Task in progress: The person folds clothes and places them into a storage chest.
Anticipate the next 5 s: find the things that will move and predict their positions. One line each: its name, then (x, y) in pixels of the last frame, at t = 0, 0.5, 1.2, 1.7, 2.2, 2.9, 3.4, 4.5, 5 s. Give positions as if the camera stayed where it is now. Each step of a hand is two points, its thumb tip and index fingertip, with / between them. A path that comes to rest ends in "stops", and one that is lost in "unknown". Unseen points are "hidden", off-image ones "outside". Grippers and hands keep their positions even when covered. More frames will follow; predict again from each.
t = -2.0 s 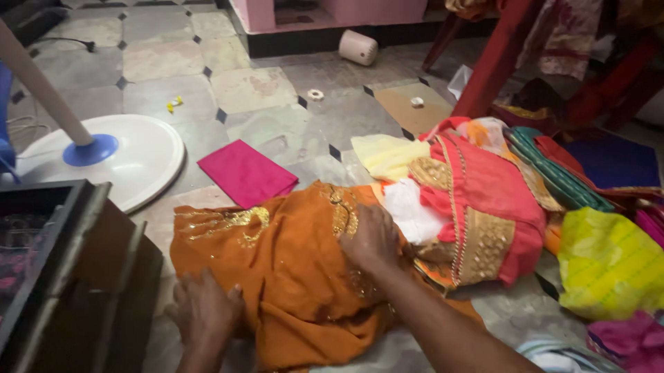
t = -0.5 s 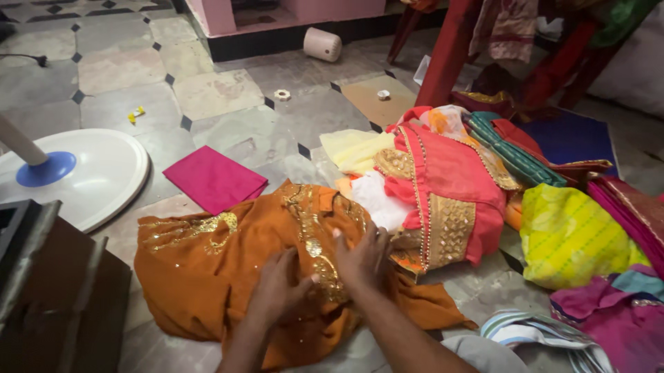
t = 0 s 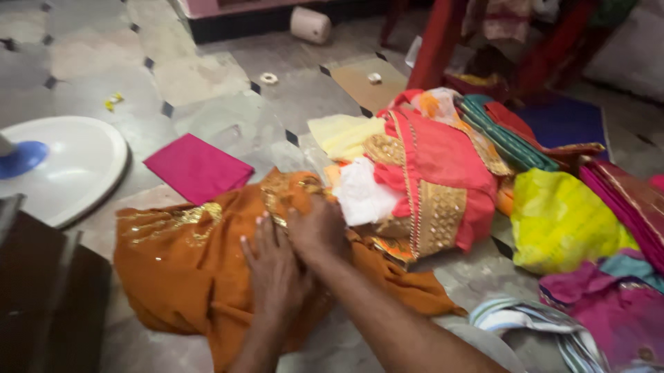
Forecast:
orange saree with gold embroidery: (241, 259) (238, 253) (244, 247) (239, 259) (235, 260) (247, 261) (256, 258) (254, 249) (270, 241)
left hand: (315, 270)/(279, 225) (224, 258)/(220, 237) (268, 253)/(265, 251) (309, 221)/(293, 216) (247, 212)/(257, 241) (203, 239)/(175, 245) (185, 289)/(162, 294) (169, 279)/(128, 288) (193, 276)/(204, 282)
right hand: (293, 211)/(309, 206) (301, 193)/(300, 207) (309, 235)/(323, 234) (311, 219)/(318, 210) (261, 262)/(262, 247) (259, 250)/(281, 199) (309, 263)/(293, 212) (321, 180)/(325, 174) (147, 279)/(187, 240)

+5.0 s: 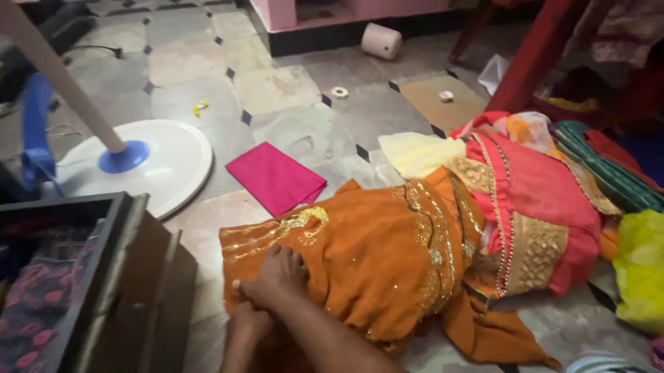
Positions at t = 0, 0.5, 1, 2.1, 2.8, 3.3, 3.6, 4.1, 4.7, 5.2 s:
orange saree with gold embroidery: (348, 267) (345, 274) (349, 285) (384, 295) (333, 41) (307, 237) (303, 249) (306, 261) (306, 267) (303, 270)
left hand: (272, 289)/(279, 296) (269, 236)/(233, 242) (280, 284)/(287, 254) (353, 346)/(347, 295) outside (291, 302)/(300, 287) (296, 335)/(292, 322) (250, 298)/(208, 301) (248, 317)/(236, 334) (233, 301)/(221, 335)
right hand: (240, 287)/(274, 255) (291, 269)/(289, 265) (328, 283)/(328, 217) (431, 252)/(423, 251) outside (419, 283)/(404, 269) (402, 335)/(401, 331) (352, 352)/(358, 309) (364, 369)/(361, 330) outside/(250, 356)

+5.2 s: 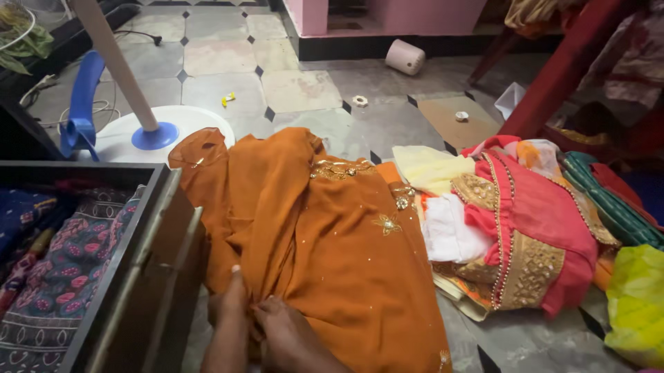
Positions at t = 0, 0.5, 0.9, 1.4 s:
orange saree with gold embroidery: (311, 254) (317, 253) (308, 247) (333, 245)
left hand: (242, 277)/(227, 308) (234, 267)/(225, 303) (219, 279)/(209, 292) (322, 277)/(322, 267)
right hand: (262, 345)/(258, 326) (260, 356)/(253, 344) (366, 298)/(380, 273) (334, 197)/(340, 211)

